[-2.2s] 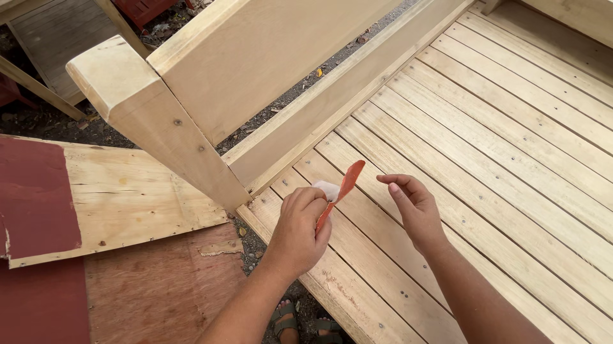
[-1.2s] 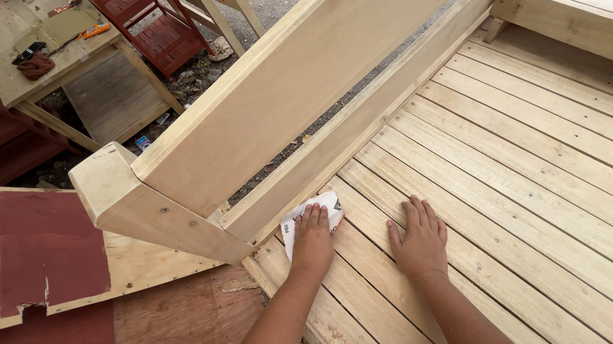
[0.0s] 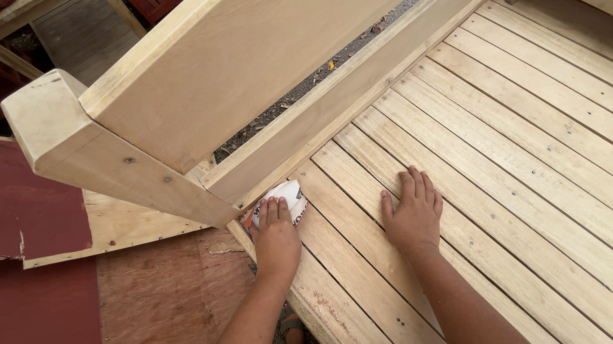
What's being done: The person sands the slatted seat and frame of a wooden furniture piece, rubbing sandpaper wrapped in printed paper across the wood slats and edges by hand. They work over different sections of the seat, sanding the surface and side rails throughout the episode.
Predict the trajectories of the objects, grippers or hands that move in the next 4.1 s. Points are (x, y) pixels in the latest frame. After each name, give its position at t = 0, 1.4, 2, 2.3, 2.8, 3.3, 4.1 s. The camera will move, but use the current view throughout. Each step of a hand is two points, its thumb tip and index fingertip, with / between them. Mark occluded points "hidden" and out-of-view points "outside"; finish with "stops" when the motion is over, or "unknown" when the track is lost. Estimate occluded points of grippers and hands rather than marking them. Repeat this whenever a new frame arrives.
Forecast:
orange sandpaper sheet with white printed back: (276, 208) (344, 151) (404, 100) (313, 179) (355, 146) (379, 125) (411, 79)
left hand: (296, 220)/(280, 200) (365, 164)/(360, 137) (419, 103)/(428, 82) (321, 196)/(338, 172) (379, 166)/(390, 144) (400, 143)/(411, 124) (439, 78)/(439, 59)
right hand: (385, 193)/(403, 172) (384, 199)/(404, 178) (383, 206)/(406, 184) (377, 198)/(398, 178) (429, 184)/(466, 171) stops

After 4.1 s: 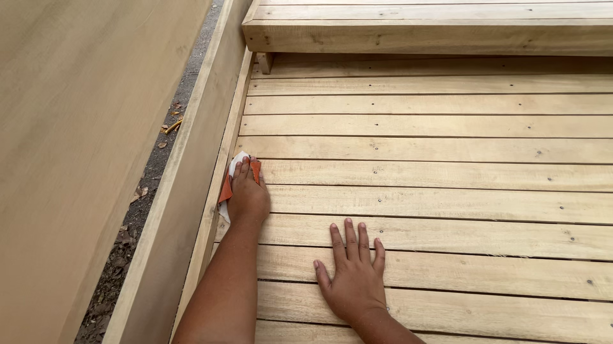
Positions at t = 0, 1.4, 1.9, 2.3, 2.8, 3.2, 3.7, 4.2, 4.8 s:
orange sandpaper sheet with white printed back: (239, 180) (236, 194) (233, 208) (230, 231) (230, 324) (240, 203) outside (245, 177) (255, 311)
left hand: (260, 165)/(250, 149) (253, 181)/(243, 164) (254, 202)/(246, 179) (257, 225)/(247, 199) (260, 323)/(258, 286) (265, 201)/(263, 176) outside/(265, 312) (268, 174)/(267, 155) (279, 324)/(286, 288)

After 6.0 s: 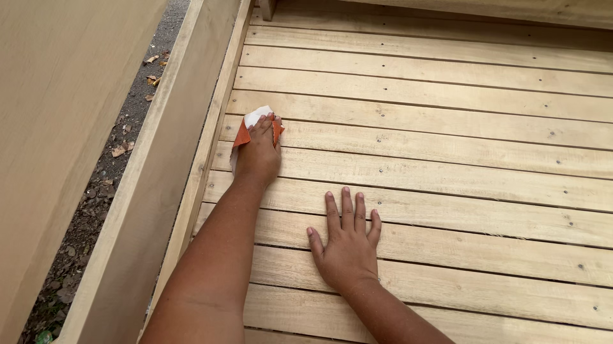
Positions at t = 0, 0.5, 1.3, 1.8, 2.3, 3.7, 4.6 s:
orange sandpaper sheet with white printed back: (256, 134) (261, 288) (261, 205) (347, 182) (316, 172) (302, 265) (281, 272)
left hand: (280, 140)/(278, 116) (286, 302)/(293, 269) (294, 206)/(289, 189) (361, 173)/(356, 174) (300, 140)/(317, 124) (326, 288)/(342, 258) (309, 295)/(327, 258)
right hand: (311, 229)/(329, 191) (310, 227)/(328, 192) (308, 218)/(323, 182) (378, 249)/(395, 181) (309, 186)/(322, 154) (383, 196)/(403, 169) (383, 188)/(406, 165)

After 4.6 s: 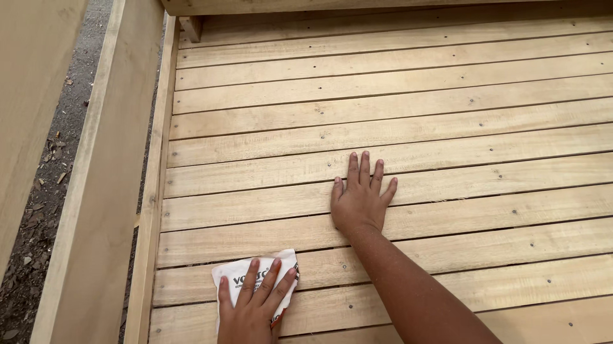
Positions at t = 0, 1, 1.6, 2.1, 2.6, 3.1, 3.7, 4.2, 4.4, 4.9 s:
orange sandpaper sheet with white printed back: (256, 283) (279, 205) (273, 234) (268, 211) (279, 142) (250, 276) (257, 186) (247, 171) (248, 137) (232, 259)
left hand: (288, 298)/(297, 259) (309, 219)/(319, 192) (304, 248)/(316, 216) (297, 228)/(307, 198) (301, 148)/(312, 129) (276, 288)/(289, 257) (284, 196)/(292, 173) (274, 175)/(284, 158) (273, 138)/(282, 122) (262, 275)/(272, 241)

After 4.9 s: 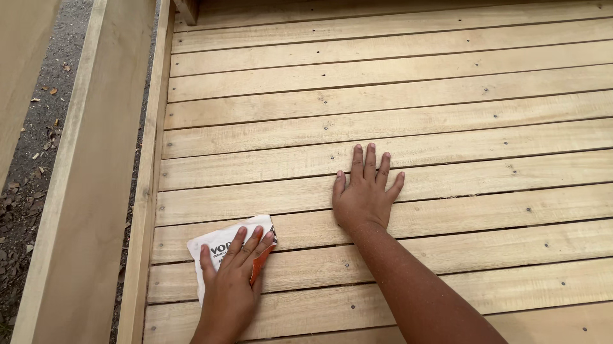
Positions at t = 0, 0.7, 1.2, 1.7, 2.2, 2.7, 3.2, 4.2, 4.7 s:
orange sandpaper sheet with white printed back: (232, 252) (227, 290) (198, 144) (224, 310) (193, 153) (214, 277) (195, 177) (218, 199) (250, 178)
left hand: (263, 268)/(273, 234) (259, 301)/(266, 262) (232, 141)/(235, 118) (266, 321)/(267, 289) (223, 151)/(226, 135) (246, 282)/(252, 257) (227, 174)/(225, 163) (249, 201)/(252, 179) (278, 179)/(284, 158)

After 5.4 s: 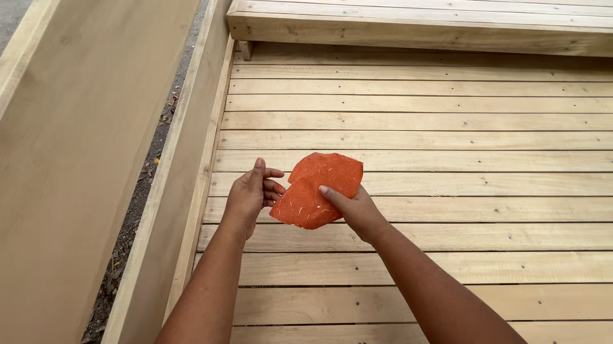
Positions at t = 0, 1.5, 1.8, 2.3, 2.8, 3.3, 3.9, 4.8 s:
orange sandpaper sheet with white printed back: (318, 190) (344, 227) (336, 166) (320, 206) (316, 156) (347, 237) (305, 167) (289, 173)
left hand: (267, 161)/(279, 178) (278, 208)/(258, 187) (279, 211)/(259, 190) (280, 207)/(261, 186) (281, 209)/(261, 188) (268, 209)/(260, 188) (236, 222)/(203, 200) (238, 221)/(206, 200)
right hand: (324, 191)/(324, 183) (319, 249)/(324, 212) (308, 170)/(319, 146) (309, 233)/(302, 197) (292, 164)/(286, 146) (320, 257)/(313, 224) (278, 178)/(275, 155) (263, 188)/(257, 165)

